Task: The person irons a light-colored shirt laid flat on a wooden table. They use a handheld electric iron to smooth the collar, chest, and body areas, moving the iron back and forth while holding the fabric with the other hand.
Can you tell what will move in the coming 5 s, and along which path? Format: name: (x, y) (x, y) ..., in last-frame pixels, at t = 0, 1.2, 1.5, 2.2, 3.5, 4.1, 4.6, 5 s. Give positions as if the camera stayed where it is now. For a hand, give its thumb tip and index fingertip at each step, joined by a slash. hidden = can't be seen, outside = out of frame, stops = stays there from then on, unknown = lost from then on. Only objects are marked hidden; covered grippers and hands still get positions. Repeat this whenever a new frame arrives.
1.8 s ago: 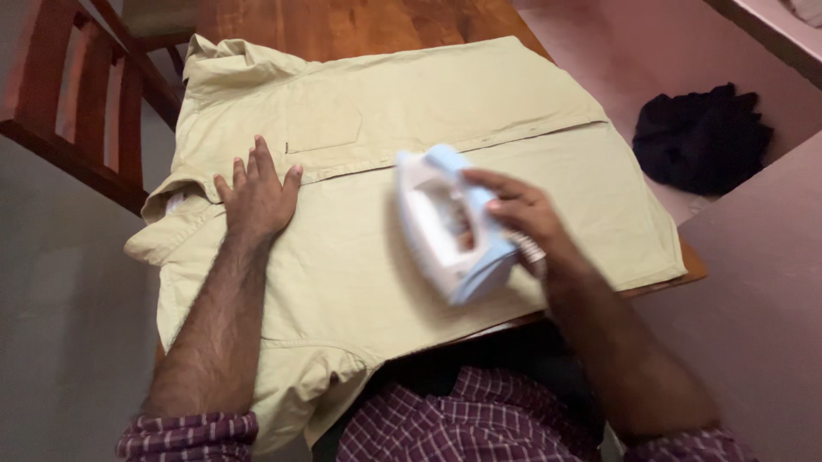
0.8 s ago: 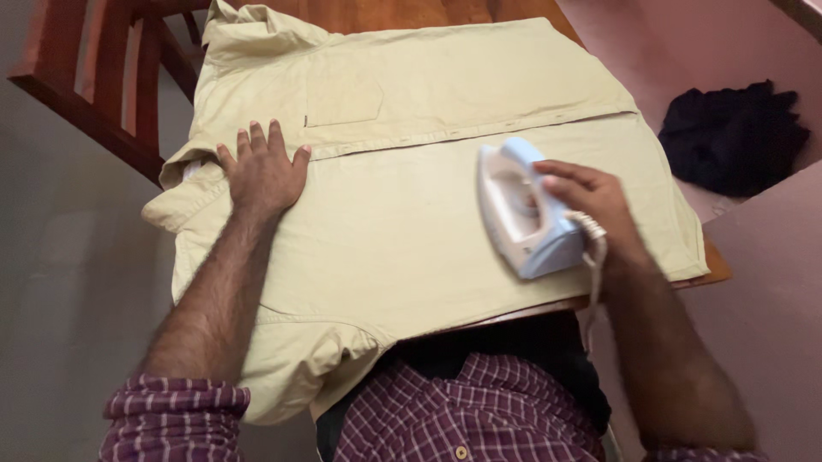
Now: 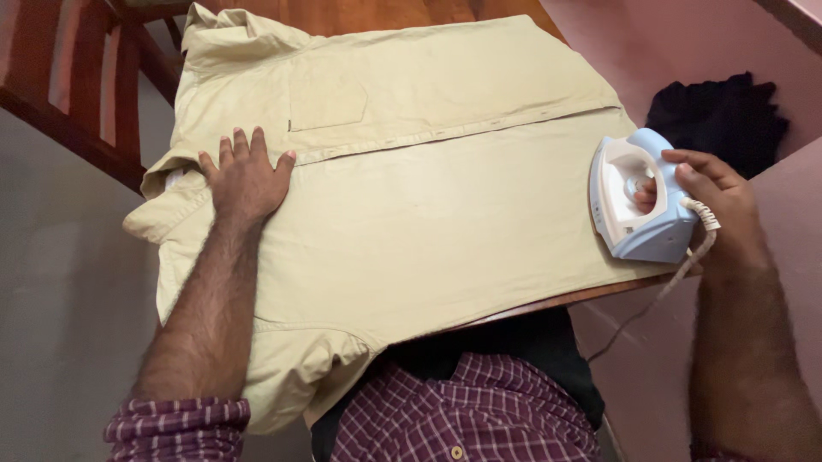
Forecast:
blue and white electric iron: (641, 199) (390, 259) (490, 230) (647, 204) (569, 194) (407, 245) (552, 204) (628, 202)
right hand: (682, 168)/(667, 157) (397, 237)/(376, 230) (508, 204)/(487, 197) (688, 172)/(672, 162) (604, 171)/(587, 159) (414, 215)/(395, 209) (575, 174)/(556, 165) (667, 170)/(653, 159)

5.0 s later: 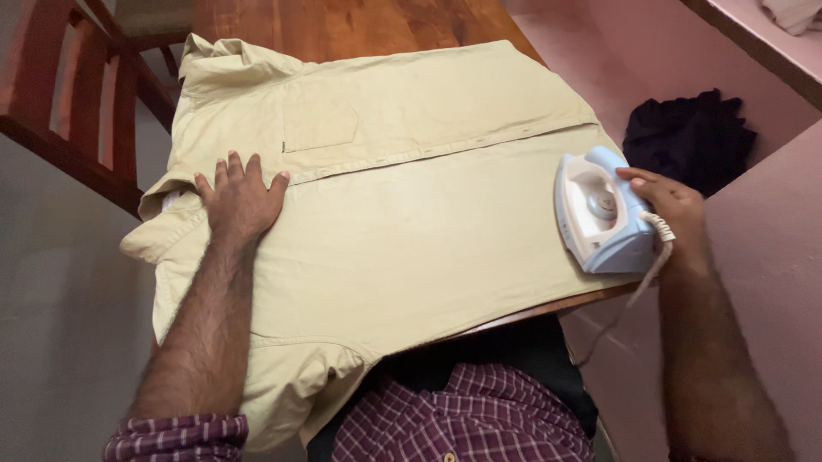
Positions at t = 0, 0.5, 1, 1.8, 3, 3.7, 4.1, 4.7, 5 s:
blue and white electric iron: (604, 213) (624, 211) (461, 229) (442, 244) (609, 209) (611, 210) (610, 209) (478, 226) (369, 272)
right hand: (637, 183)/(624, 173) (663, 185)/(645, 173) (500, 216)/(479, 194) (465, 224)/(441, 212) (651, 184)/(632, 172) (654, 188)/(636, 174) (654, 186)/(635, 173) (513, 210)/(494, 191) (386, 251)/(360, 238)

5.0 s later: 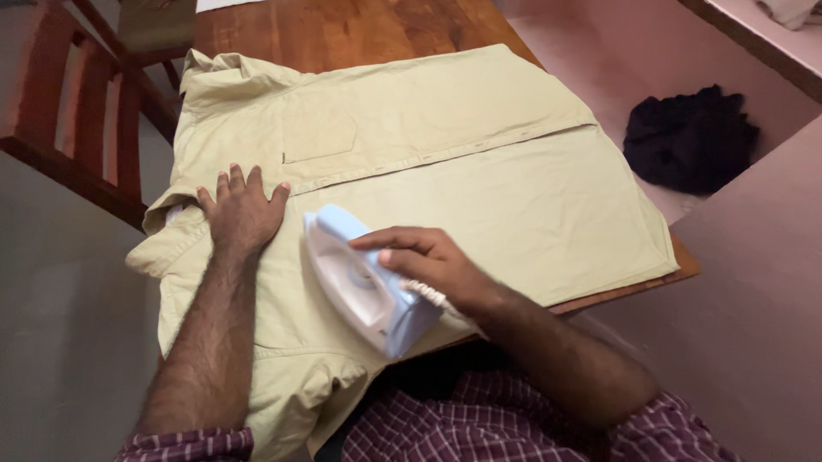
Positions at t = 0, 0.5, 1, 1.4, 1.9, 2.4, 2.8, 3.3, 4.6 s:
blue and white electric iron: (369, 281) (428, 254) (551, 216) (607, 199) (617, 197) (572, 192) (568, 188) (601, 182) (419, 240)
right hand: (385, 260)/(360, 247) (440, 232)/(419, 221) (581, 190)/(564, 184) (642, 170)/(627, 159) (653, 167)/(639, 154) (603, 167)/(589, 154) (595, 159)/(578, 151) (634, 153)/(623, 140) (445, 220)/(425, 200)

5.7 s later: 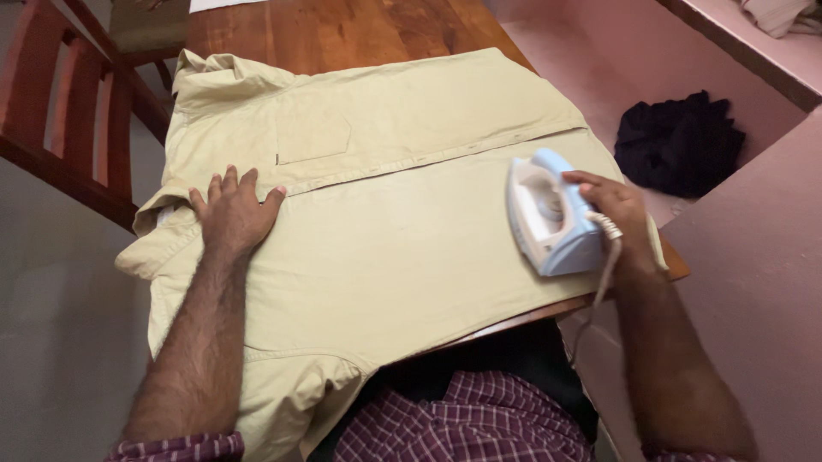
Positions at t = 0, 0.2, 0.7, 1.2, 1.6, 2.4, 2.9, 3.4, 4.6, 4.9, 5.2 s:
blue and white electric iron: (554, 214) (589, 210) (577, 212) (366, 277) (385, 273) (593, 215) (618, 209) (614, 209) (404, 250) (373, 276) (386, 268)
left hand: (280, 191)/(251, 172) (280, 190)/(250, 172) (273, 189)/(250, 170) (262, 186)/(253, 169) (269, 186)/(252, 169) stops
right hand: (585, 187)/(569, 179) (625, 182)/(609, 172) (609, 187)/(593, 173) (382, 254)/(361, 244) (395, 249)/(373, 240) (630, 188)/(612, 178) (658, 181)/(639, 169) (652, 182)/(636, 170) (418, 227)/(403, 212) (370, 258)/(355, 245) (388, 244)/(361, 230)

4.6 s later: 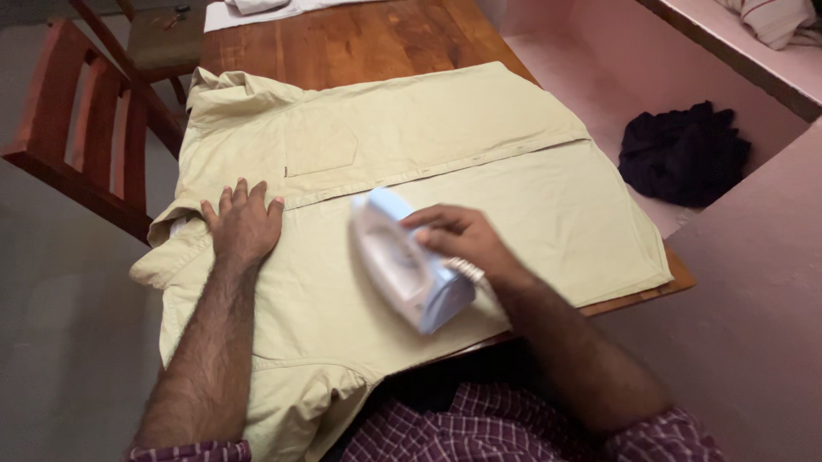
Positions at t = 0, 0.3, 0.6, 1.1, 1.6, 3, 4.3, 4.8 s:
blue and white electric iron: (410, 261) (379, 286) (392, 278) (483, 239) (576, 217) (355, 282) (618, 216) (569, 214)
left hand: (279, 201)/(260, 184) (280, 202)/(260, 184) (281, 201)/(262, 183) (280, 202)/(262, 185) (281, 202)/(262, 184) (289, 196)/(289, 192) (283, 194)/(280, 194) (282, 192)/(280, 191)
right hand: (423, 239)/(409, 224) (376, 268)/(362, 256) (394, 255)/(368, 241) (492, 212)/(477, 209) (597, 189)/(580, 181) (353, 254)/(330, 248) (645, 189)/(627, 176) (588, 186)/(572, 177)

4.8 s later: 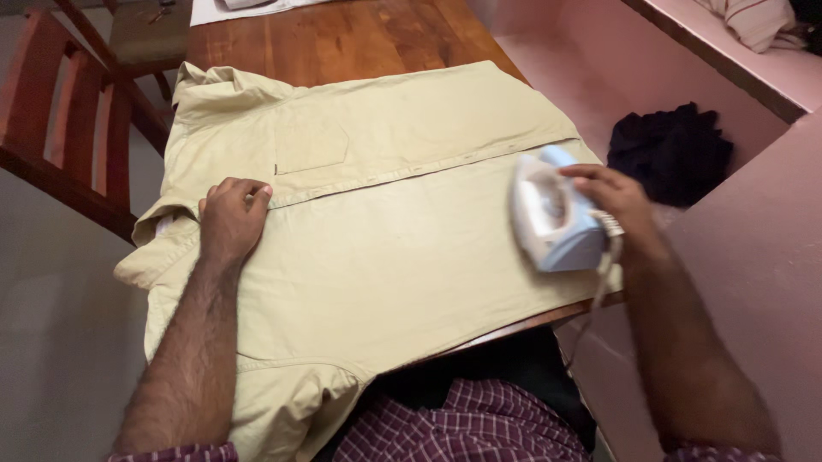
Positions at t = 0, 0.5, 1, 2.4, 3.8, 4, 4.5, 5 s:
blue and white electric iron: (557, 212) (328, 282) (440, 231) (538, 206) (509, 223) (548, 211) (580, 206) (395, 267)
left hand: (268, 190)/(265, 190) (246, 181)/(252, 175) (255, 184)/(250, 176) (260, 183)/(256, 179) stops
right hand: (575, 184)/(560, 175) (324, 253)/(303, 252) (447, 203)/(432, 197) (561, 188)/(541, 168) (529, 197)/(508, 190) (573, 184)/(554, 177) (607, 182)/(590, 170) (405, 241)/(383, 235)

